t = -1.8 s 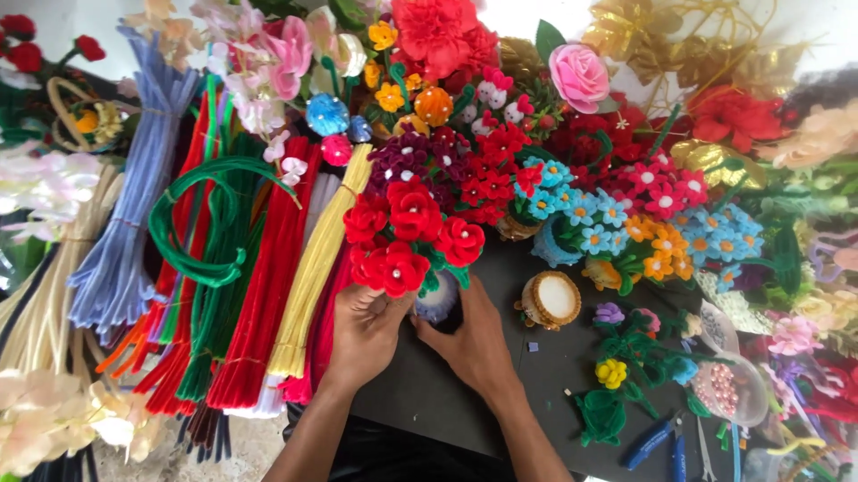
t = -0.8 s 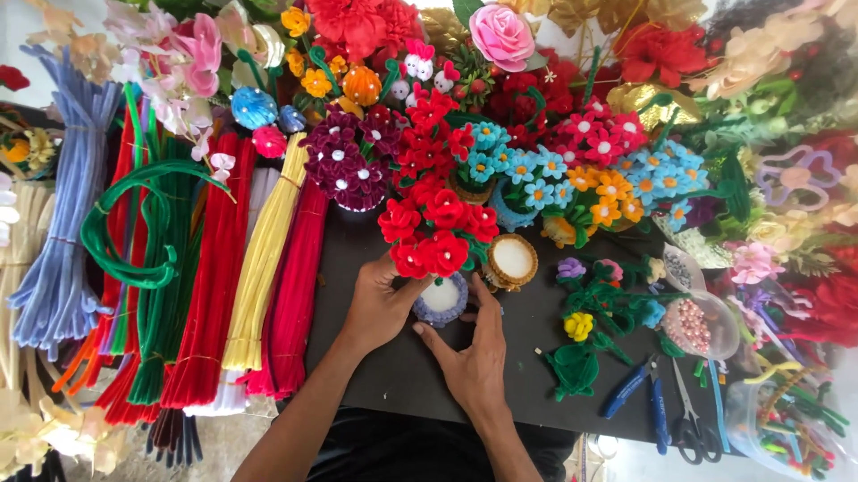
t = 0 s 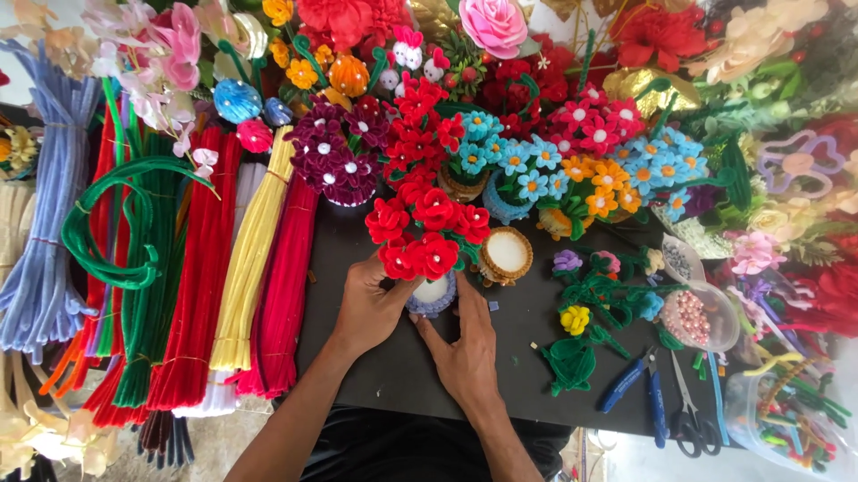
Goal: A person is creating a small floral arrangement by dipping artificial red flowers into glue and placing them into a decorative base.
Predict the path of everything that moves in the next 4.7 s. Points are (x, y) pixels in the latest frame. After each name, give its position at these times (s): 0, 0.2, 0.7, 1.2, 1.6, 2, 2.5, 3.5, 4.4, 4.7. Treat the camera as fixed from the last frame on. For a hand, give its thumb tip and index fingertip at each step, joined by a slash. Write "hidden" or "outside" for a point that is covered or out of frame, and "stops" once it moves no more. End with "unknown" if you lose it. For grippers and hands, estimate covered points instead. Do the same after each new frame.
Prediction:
red pipe-cleaner flower bouquet: (425, 233) (407, 225) (393, 221) (398, 220) (479, 226) (487, 224) (485, 240) (491, 249) (481, 259) (481, 262)
lavender pipe-cleaner pot: (430, 291) (418, 283) (404, 260) (404, 260) (404, 260) (404, 260) (404, 260) (375, 256) stops
cream pot with golden-brown rim: (504, 256) (504, 256) (504, 256) (467, 280) (466, 292) (463, 292) (463, 292) (463, 292) (458, 295) (459, 298)
left hand: (424, 273)/(430, 273) (413, 267)/(415, 257) (398, 268)/(404, 253) (411, 265)/(415, 254) (467, 267)/(482, 257) (475, 267)/(488, 257) (473, 274)/(474, 289) (449, 317)/(431, 266) (467, 306)/(456, 286) (455, 300)/(457, 282)
right hand: (418, 319)/(456, 269) (409, 308)/(446, 262) (468, 279)/(521, 243) (456, 307)/(485, 240) (467, 313)/(485, 259) (486, 282)/(493, 257) (474, 283)/(473, 265) (485, 284)/(483, 295) (480, 290)/(481, 299) (479, 290)/(477, 289)

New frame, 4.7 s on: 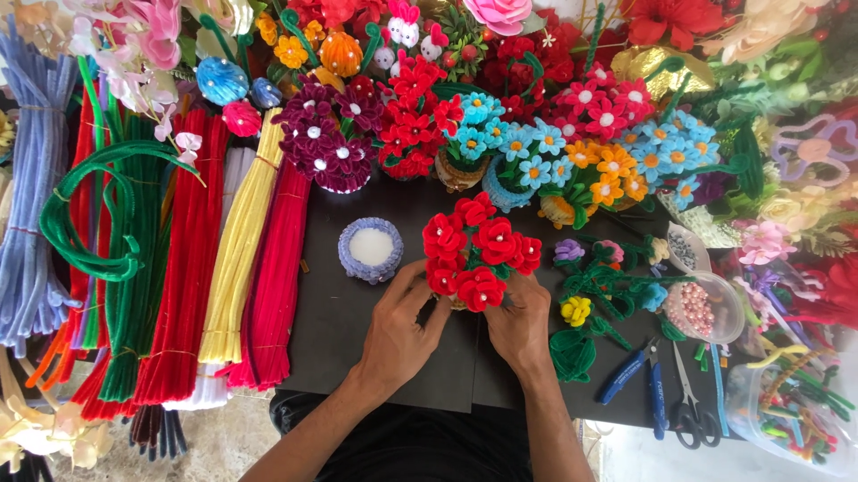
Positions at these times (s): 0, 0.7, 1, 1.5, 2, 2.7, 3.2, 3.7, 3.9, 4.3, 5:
left hand: (451, 292)/(453, 273) (455, 286)/(456, 297) (454, 278)/(461, 283) (454, 278)/(464, 271) (456, 279)/(466, 259) (459, 274)/(461, 284) (461, 275)/(460, 288) (461, 278)/(459, 288) (461, 277)/(456, 291) (458, 281)/(450, 295) (467, 278)/(459, 295)

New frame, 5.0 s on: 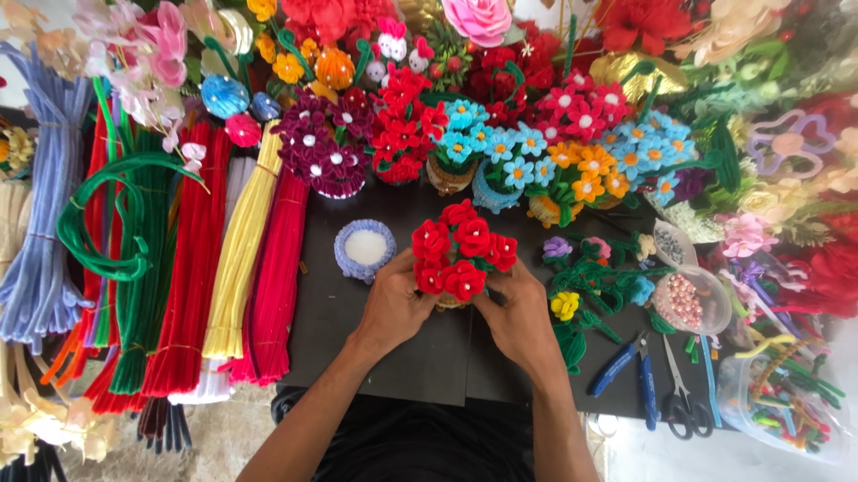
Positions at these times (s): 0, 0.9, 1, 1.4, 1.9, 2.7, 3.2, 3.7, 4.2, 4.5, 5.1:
left hand: (454, 272)/(447, 289) (454, 273)/(441, 294) (451, 274)/(438, 298) (451, 275)/(440, 294) (450, 276)/(444, 284) (453, 281)/(456, 271) (453, 283)/(455, 279) (451, 284)/(451, 287) (444, 280)/(433, 303) stops
right hand: (459, 290)/(460, 279) (456, 278)/(459, 278) (459, 281)/(463, 283) (455, 281)/(459, 279) (455, 283)/(465, 293) (473, 286)/(476, 307) (467, 289)/(477, 299) (465, 287)/(471, 300) (466, 287)/(467, 299) (465, 279)/(466, 283) (465, 279)/(467, 277)

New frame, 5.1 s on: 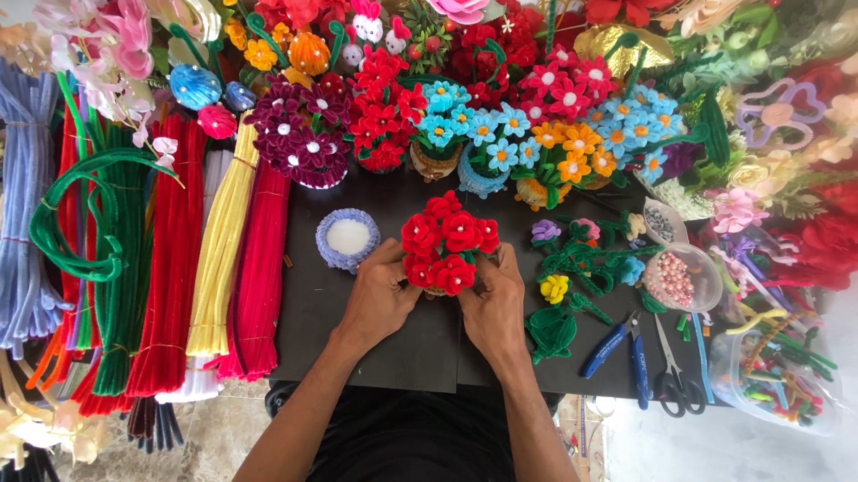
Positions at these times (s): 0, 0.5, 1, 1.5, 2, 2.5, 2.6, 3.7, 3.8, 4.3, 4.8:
right hand: (449, 266)/(452, 263) (446, 263)/(448, 262) (449, 268)/(453, 269) (451, 271)/(459, 276) (446, 267)/(458, 281) (445, 272)/(452, 275) (446, 272)/(452, 274) (448, 279)/(460, 275) (446, 276)/(461, 278) (439, 293)/(445, 272) (438, 289)/(444, 280)

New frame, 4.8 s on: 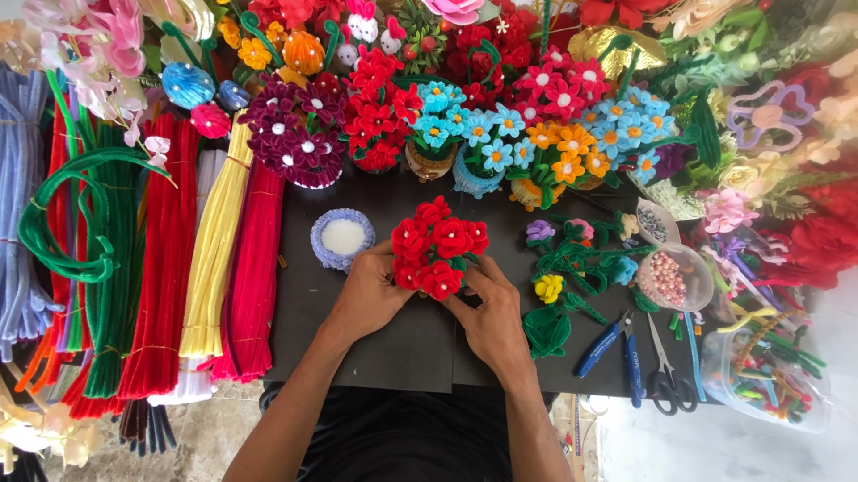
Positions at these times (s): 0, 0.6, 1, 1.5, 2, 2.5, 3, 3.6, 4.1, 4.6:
red pipe-cleaner flower bouquet: (437, 248) (430, 240) (427, 238) (427, 237) (451, 237) (456, 254) (457, 293) (456, 295) (463, 289) (456, 341)
cream pot with golden-brown rim: (432, 287) (434, 280) (434, 277) (435, 274) (447, 282) (408, 291) (394, 312) (400, 292) (416, 282) (424, 280)
left hand: (434, 270)/(405, 296) (440, 276)/(437, 278) (437, 280)/(433, 264) (448, 290)/(435, 260) (458, 303)/(452, 266) (428, 313)/(436, 263) (412, 337)/(423, 285) (426, 320)/(406, 275) (444, 276)/(417, 263) (441, 227)/(407, 271)
right hand: (434, 289)/(441, 281) (436, 288)/(443, 266) (437, 290)/(445, 260) (445, 293)/(452, 259) (439, 301)/(482, 258) (483, 344)/(526, 334) unknown

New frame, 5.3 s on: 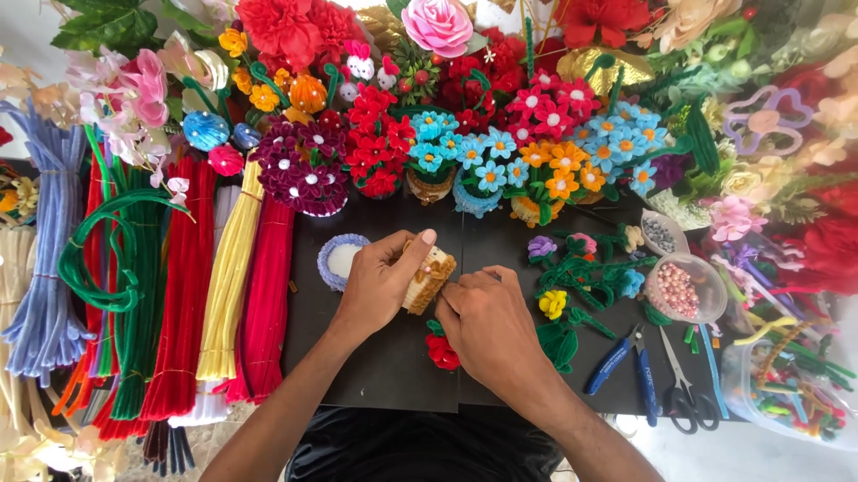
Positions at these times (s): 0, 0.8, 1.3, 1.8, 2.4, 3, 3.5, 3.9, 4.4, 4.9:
red pipe-cleaner flower bouquet: (446, 343) (444, 335) (443, 335) (440, 337) (447, 340) (476, 235) (455, 242) (432, 268) (435, 254) (432, 253)
left hand: (426, 238)/(430, 264) (413, 221)/(416, 282) (422, 226)/(416, 285) (427, 229)/(412, 289) (424, 244)/(423, 275) (424, 313)/(400, 250) (450, 299)/(424, 249) (442, 297)/(427, 291) (447, 289)/(438, 278) (441, 288)/(436, 274)
right hand: (438, 300)/(440, 309) (432, 296)/(434, 303) (433, 295)/(435, 308) (434, 298)/(436, 312) (432, 299)/(441, 296) (458, 325)/(445, 320) (436, 283)/(441, 266) (434, 275)/(437, 245) (452, 269)/(449, 247) (475, 269)/(493, 220)

